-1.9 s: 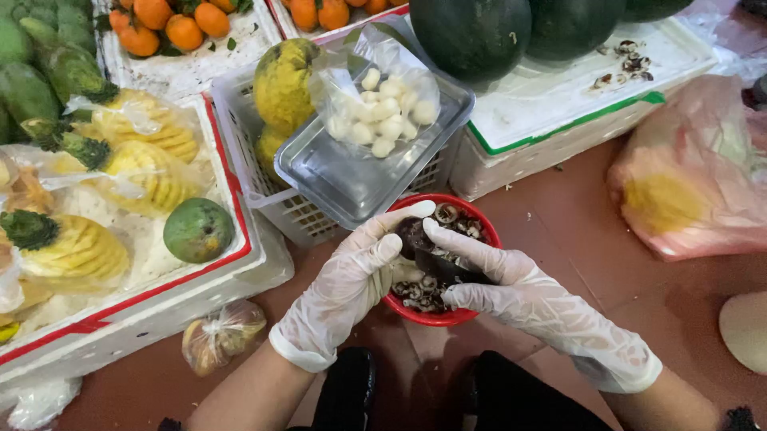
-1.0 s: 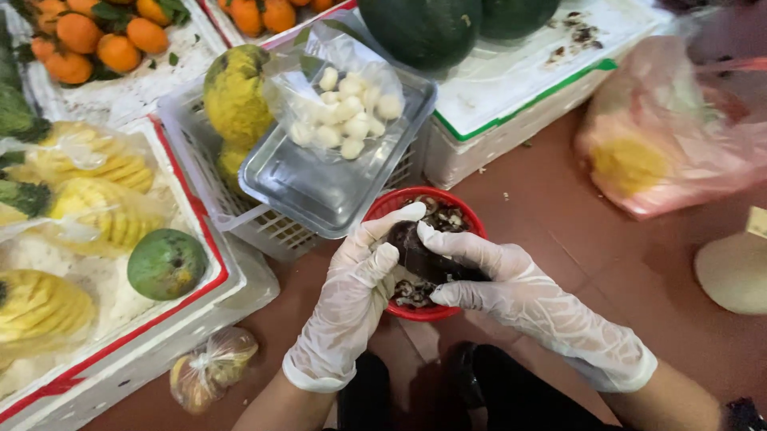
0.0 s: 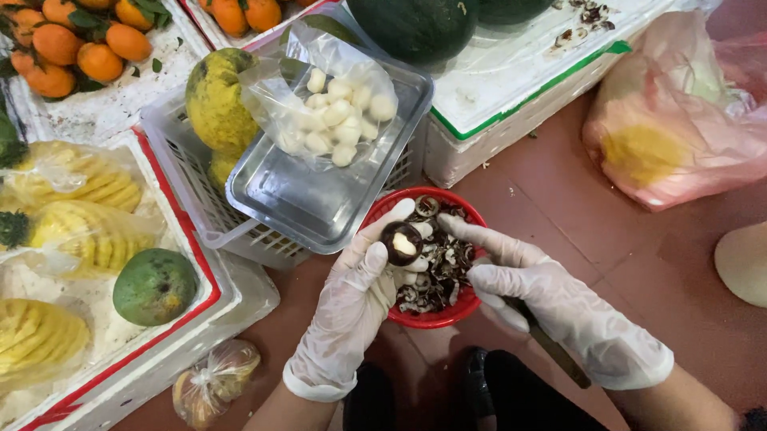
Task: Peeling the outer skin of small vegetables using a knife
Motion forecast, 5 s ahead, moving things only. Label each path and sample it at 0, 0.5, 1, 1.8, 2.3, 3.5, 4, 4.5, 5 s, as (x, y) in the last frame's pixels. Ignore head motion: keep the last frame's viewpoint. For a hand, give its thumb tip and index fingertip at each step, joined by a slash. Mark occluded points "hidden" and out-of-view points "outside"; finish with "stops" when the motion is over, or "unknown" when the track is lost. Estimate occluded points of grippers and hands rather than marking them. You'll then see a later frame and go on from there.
water chestnut: (401, 243) (409, 237) (409, 238) (416, 247) (421, 249) (416, 242) (419, 253) (423, 257) (422, 246)
dark-bladed knife with wooden handle: (509, 299) (456, 279) (456, 277) (464, 278) (468, 274) (464, 265) (463, 272) (470, 269) (457, 280)
left hand: (382, 248)/(405, 210) (400, 252)/(405, 202) (404, 257)/(403, 204) (406, 255)/(421, 213) (411, 262)/(421, 216) (420, 263)/(413, 218) (409, 259)/(434, 230) (407, 254)/(426, 217) (407, 250)/(421, 216)
right hand: (474, 276)/(443, 224) (448, 302)/(425, 231) (450, 304)/(427, 232) (457, 307)/(432, 241) (453, 297)/(433, 243) (455, 291)/(440, 236) (458, 295)/(426, 231) (486, 281)/(452, 251) (458, 306)/(442, 229)

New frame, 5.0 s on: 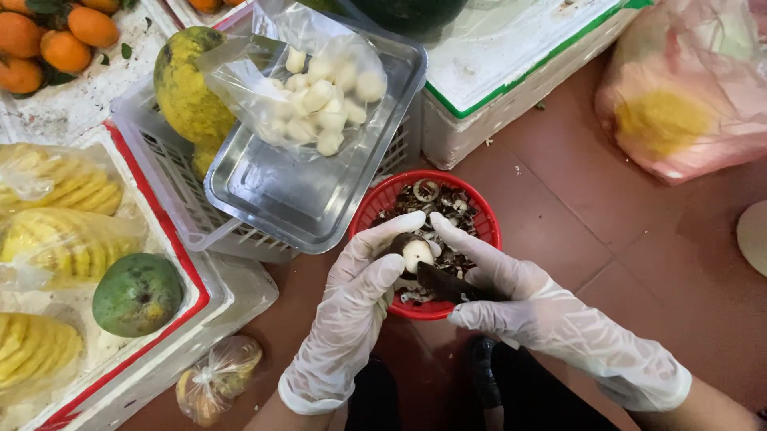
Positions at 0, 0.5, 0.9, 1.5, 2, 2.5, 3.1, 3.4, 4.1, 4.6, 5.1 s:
water chestnut: (413, 254) (410, 253) (411, 255) (412, 259) (417, 261) (416, 250) (421, 264) (419, 253) (421, 268) (427, 287) (416, 255)
dark-bladed knife with wooden handle: (455, 287) (455, 285) (513, 286) (457, 283) (462, 278) (463, 274) (470, 277) (471, 273) (473, 284) (473, 293) (467, 284)
left hand: (395, 261)/(413, 217) (399, 266)/(410, 224) (392, 254)/(413, 215) (390, 251)/(417, 230) (396, 248)/(431, 233) (412, 269)/(417, 230) (415, 280)/(434, 238) (419, 275)/(420, 226) (411, 280)/(431, 235) (409, 294)/(441, 252) (417, 272)/(427, 230)
right hand: (457, 318)/(438, 228) (455, 322)/(430, 256) (497, 270)/(458, 228) (458, 318)/(435, 244) (462, 298)/(437, 258) (458, 308)/(440, 240) (469, 308)/(438, 246) (464, 300)/(446, 240) (475, 320)/(443, 247) (486, 321)/(444, 264) (460, 318)/(438, 242)

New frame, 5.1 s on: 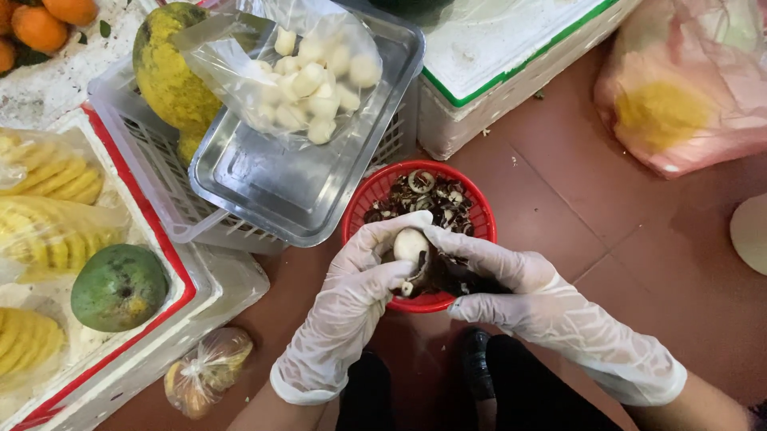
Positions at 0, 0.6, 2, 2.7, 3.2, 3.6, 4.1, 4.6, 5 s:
water chestnut: (410, 249) (413, 265) (416, 276) (412, 255) (417, 262) (419, 271) (412, 254) (416, 270) (410, 256)
left hand: (411, 267)/(421, 223) (408, 287)/(433, 232) (405, 291)/(426, 245) (414, 278)/(419, 229) (415, 281)/(425, 229) (414, 293)/(431, 235) (417, 278)/(427, 224) (417, 294)/(436, 235) (422, 275)/(427, 229)
right hand: (454, 314)/(433, 235) (463, 321)/(432, 248) (477, 320)/(435, 250) (455, 313)/(431, 232) (467, 315)/(437, 241) (456, 312)/(433, 251) (454, 302)/(434, 236) (460, 312)/(433, 247) (447, 308)/(431, 231)

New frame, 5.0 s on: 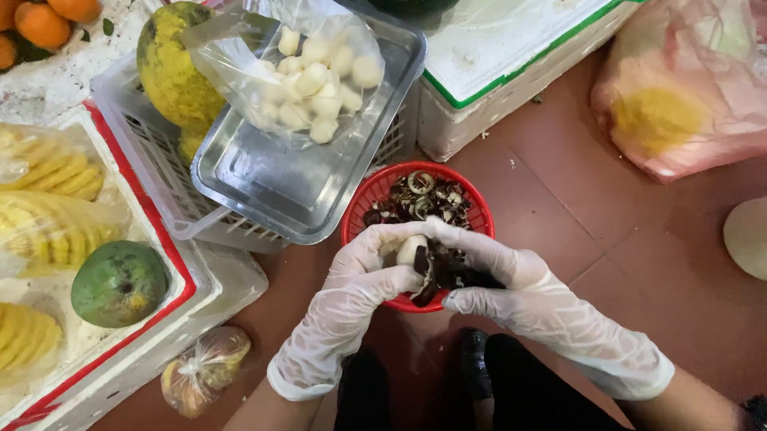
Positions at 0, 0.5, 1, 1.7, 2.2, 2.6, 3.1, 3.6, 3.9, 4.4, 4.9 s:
right hand: (448, 305)/(432, 230) (455, 310)/(428, 245) (451, 301)/(437, 246) (453, 312)/(425, 246) (455, 298)/(439, 244) (447, 303)/(430, 228) (454, 305)/(429, 236) (457, 300)/(431, 239) (455, 295)/(432, 232) (455, 297)/(439, 233) (449, 297)/(426, 235)

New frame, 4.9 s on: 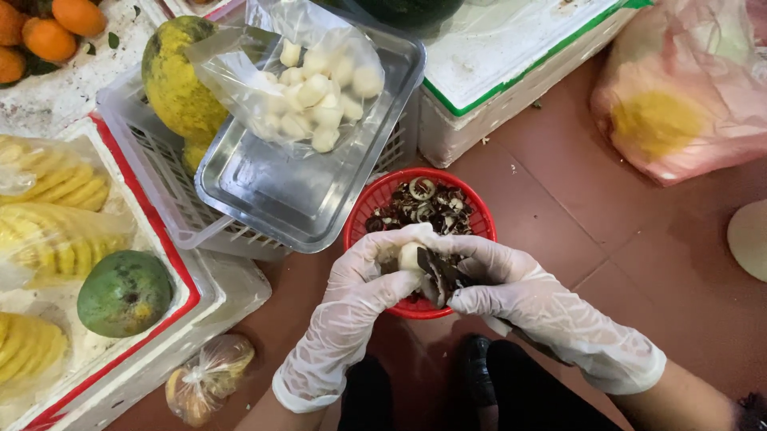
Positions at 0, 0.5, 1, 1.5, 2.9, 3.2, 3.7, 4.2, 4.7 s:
water chestnut: (411, 259) (417, 254) (385, 239) (397, 240) (402, 246) (403, 247) (405, 254) (400, 247) (398, 242)
dark-bladed knife with wooden handle: (458, 277) (457, 269) (488, 267) (458, 257) (443, 276) (441, 274) (441, 261) (478, 249) (432, 279)
left hand: (420, 266)/(426, 235) (422, 278)/(422, 220) (379, 246)/(387, 203) (407, 266)/(398, 208) (418, 269)/(401, 216) (418, 271)/(401, 218) (419, 282)/(403, 223) (410, 271)/(406, 215) (401, 263)/(399, 219)
right hand: (451, 304)/(428, 242) (453, 289)/(427, 241) (457, 278)/(460, 220) (459, 296)/(424, 218) (436, 304)/(411, 227) (437, 305)/(416, 230) (433, 285)/(413, 230) (477, 246)/(436, 198) (432, 311)/(414, 219)

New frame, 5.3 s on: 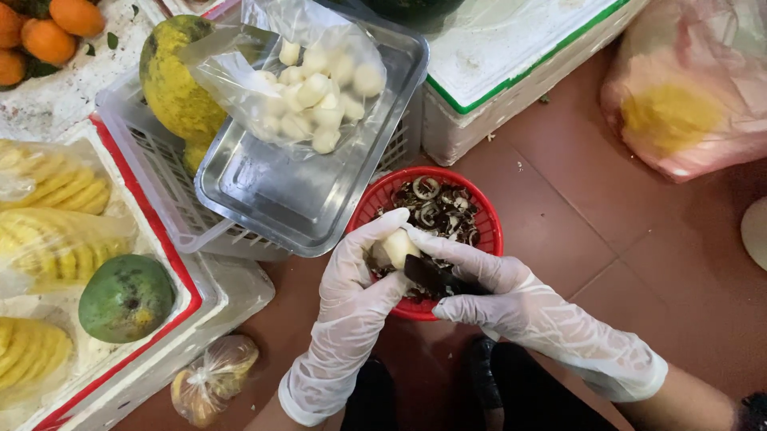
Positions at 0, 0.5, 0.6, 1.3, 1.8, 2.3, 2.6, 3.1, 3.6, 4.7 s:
water chestnut: (399, 248) (397, 250) (402, 251) (404, 249) (406, 252) (406, 254) (407, 258) (405, 250) (407, 257) (413, 258)
left hand: (419, 268)/(399, 216) (418, 274)/(398, 218) (425, 279)/(400, 220) (417, 268)/(405, 222) (426, 275)/(404, 216) (421, 276)/(414, 223) (425, 279)/(400, 210) (408, 257)/(416, 224) (419, 284)/(407, 235) (424, 279)/(412, 227)
right hand: (439, 316)/(414, 241) (441, 301)/(416, 244) (447, 297)/(419, 240) (444, 311)/(427, 218) (441, 311)/(421, 227) (446, 308)/(420, 237) (442, 305)/(421, 241) (441, 311)/(420, 233) (446, 303)/(424, 241) (455, 304)/(421, 243)

